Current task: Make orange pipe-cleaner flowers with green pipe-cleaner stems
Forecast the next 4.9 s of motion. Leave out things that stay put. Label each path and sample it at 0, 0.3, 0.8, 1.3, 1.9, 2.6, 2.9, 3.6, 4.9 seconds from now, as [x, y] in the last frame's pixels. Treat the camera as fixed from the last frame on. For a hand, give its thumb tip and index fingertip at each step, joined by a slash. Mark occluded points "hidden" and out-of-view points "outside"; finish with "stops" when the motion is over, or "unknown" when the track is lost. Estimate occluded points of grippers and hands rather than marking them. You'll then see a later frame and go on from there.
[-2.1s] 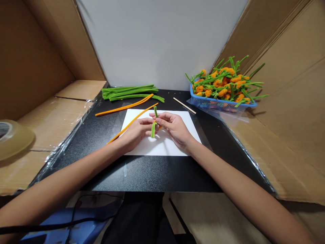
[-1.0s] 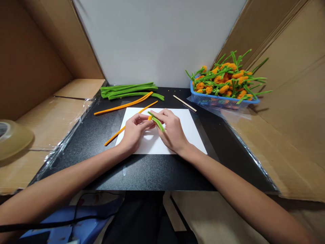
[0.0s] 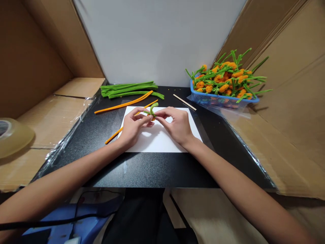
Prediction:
orange pipe-cleaner flower with green stem: [152, 113] [152, 114] [153, 112] [154, 116] [157, 115] [160, 114] [160, 114] [163, 112] [157, 111]
left hand: [154, 117]/[149, 112] [155, 118]/[150, 114] [156, 117]/[149, 117] [157, 119]/[150, 118] [158, 118]/[152, 116] [156, 119]/[151, 119] [157, 118]/[153, 117] [157, 128]/[160, 128] [158, 118]/[153, 118]
right hand: [156, 117]/[152, 116] [157, 116]/[152, 118] [157, 115]/[154, 118] [157, 115]/[155, 120] [154, 117]/[155, 117] [162, 105]/[157, 115] [151, 115]/[149, 113] [155, 117]/[152, 123] [154, 119]/[154, 116]

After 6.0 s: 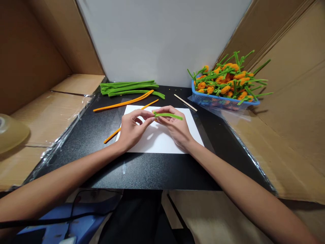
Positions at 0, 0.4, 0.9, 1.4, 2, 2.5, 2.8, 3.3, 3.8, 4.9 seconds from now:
orange pipe-cleaner flower with green stem: [162, 115] [162, 114] [162, 115] [152, 125] [149, 125] [156, 117] [161, 114] [160, 113] [160, 115] [160, 122]
left hand: [155, 118]/[155, 117] [156, 118]/[154, 118] [154, 118]/[154, 118] [154, 122]/[152, 123] [155, 121]/[151, 126] [156, 116]/[154, 114] [157, 116]/[153, 113] [154, 115]/[150, 113] [155, 116]/[154, 113] [157, 119]/[158, 119]
right hand: [156, 116]/[158, 113] [157, 116]/[158, 115] [155, 116]/[156, 116] [159, 119]/[151, 119] [155, 121]/[149, 122] [155, 115]/[154, 116] [158, 115]/[152, 119] [157, 116]/[153, 116] [158, 116]/[156, 116] [157, 121]/[156, 123]

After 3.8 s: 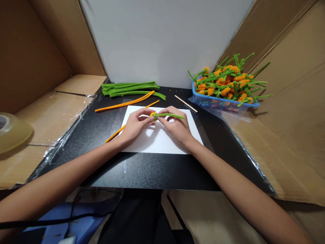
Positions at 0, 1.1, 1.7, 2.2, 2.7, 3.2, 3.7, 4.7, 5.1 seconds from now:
orange pipe-cleaner flower with green stem: [161, 115] [161, 122] [177, 105] hidden hidden hidden hidden hidden hidden
straight orange pipe cleaner: [146, 108] [146, 108] [139, 110] [137, 110] [132, 110] [179, 108] [189, 108] stops
curved orange pipe cleaner: [126, 104] [126, 104] [126, 104] [126, 104] [121, 99] [92, 52] [169, 140] [144, 148] [136, 161]
curved orange pipe cleaner: [130, 102] [130, 102] [130, 102] [130, 102] [126, 99] [103, 52] [171, 141] [161, 153] [157, 159]
left hand: [156, 117]/[155, 113] [158, 120]/[159, 119] [148, 112]/[146, 107] [132, 109]/[134, 108] [123, 104]/[123, 107] [115, 87]/[120, 86] [157, 114]/[157, 119] [149, 111]/[144, 104] [151, 110]/[148, 114]
right hand: [158, 117]/[157, 117] [158, 121]/[157, 123] [173, 105]/[172, 106] [242, 54]/[249, 42] [143, 113]/[143, 113] [197, 117]/[191, 115] [158, 93]/[154, 101] [153, 117]/[151, 109] [152, 115]/[148, 109]

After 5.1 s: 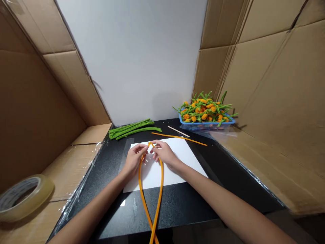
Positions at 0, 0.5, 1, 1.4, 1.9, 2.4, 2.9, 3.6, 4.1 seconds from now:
curved orange pipe cleaner: [142, 195] [143, 194] [143, 193] [140, 195] [139, 196] [139, 195] [138, 194] stops
right hand: [152, 149]/[147, 144] [149, 145]/[148, 149] [152, 143]/[151, 148] [150, 149]/[151, 147] [149, 148]/[149, 147] [149, 144]/[150, 149] [148, 143]/[150, 148] [146, 146]/[151, 150] [148, 149]/[153, 151]

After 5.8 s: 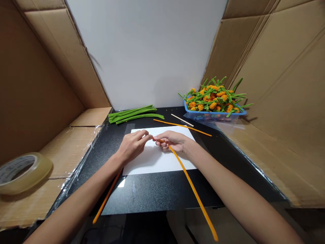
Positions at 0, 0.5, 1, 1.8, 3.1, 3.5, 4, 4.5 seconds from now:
curved orange pipe cleaner: [116, 180] [114, 184] [114, 180] [116, 179] [116, 135] [94, 148] [92, 156] [81, 152]
curved orange pipe cleaner: [186, 174] [183, 172] [187, 133] [198, 127] [199, 133] [146, 119] [133, 112] [150, 128]
thin wooden stick: [182, 120] [182, 120] [182, 120] [182, 120] [182, 120] [182, 120] [175, 112] [179, 123]
left hand: [145, 137]/[152, 138] [147, 137]/[151, 140] [154, 139]/[151, 145] [157, 136]/[161, 141] [148, 133]/[150, 136] [127, 124]/[127, 127] [121, 114]/[126, 116] [135, 126]/[135, 131]
right hand: [153, 140]/[157, 141] [152, 141]/[155, 142] [153, 139]/[154, 147] [164, 140]/[168, 146] [171, 132]/[173, 136] [176, 116]/[178, 116] [167, 106]/[167, 114] [170, 112]/[173, 116]

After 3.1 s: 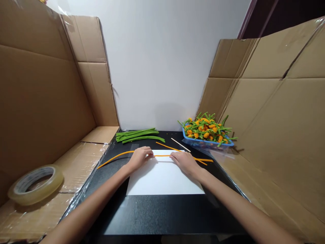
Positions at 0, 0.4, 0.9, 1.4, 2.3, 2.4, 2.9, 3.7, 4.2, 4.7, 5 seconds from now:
curved orange pipe cleaner: [123, 154] [101, 165] [103, 173] [93, 168] [89, 162] [90, 162] [88, 167] [88, 168] [85, 173] [80, 174] [81, 173]
curved orange pipe cleaner: [196, 159] [149, 141] [141, 136] [153, 151] [151, 149] [151, 149] [151, 161] [128, 168] [128, 164] [126, 162] [127, 158]
thin wooden stick: [181, 145] [181, 145] [175, 138] [179, 149] [169, 161] [169, 161] hidden hidden [164, 167] [145, 173] [148, 152]
left hand: [151, 155]/[152, 158] [133, 144]/[133, 146] [132, 137]/[135, 138] [141, 148]/[140, 152] [148, 151]/[153, 148] [149, 150]/[153, 147] [157, 151]/[160, 150] [155, 150]/[154, 154] [155, 150]/[151, 155] [154, 153]/[150, 158] [153, 149]/[152, 151]
right hand: [171, 156]/[172, 159] [176, 140]/[178, 140] [169, 133]/[168, 139] [171, 139]/[174, 142] [160, 143]/[155, 143] [160, 143]/[155, 143] [157, 148]/[153, 142] [155, 150]/[151, 145] [154, 149]/[147, 145] [152, 154]/[151, 153] [153, 153]/[154, 154]

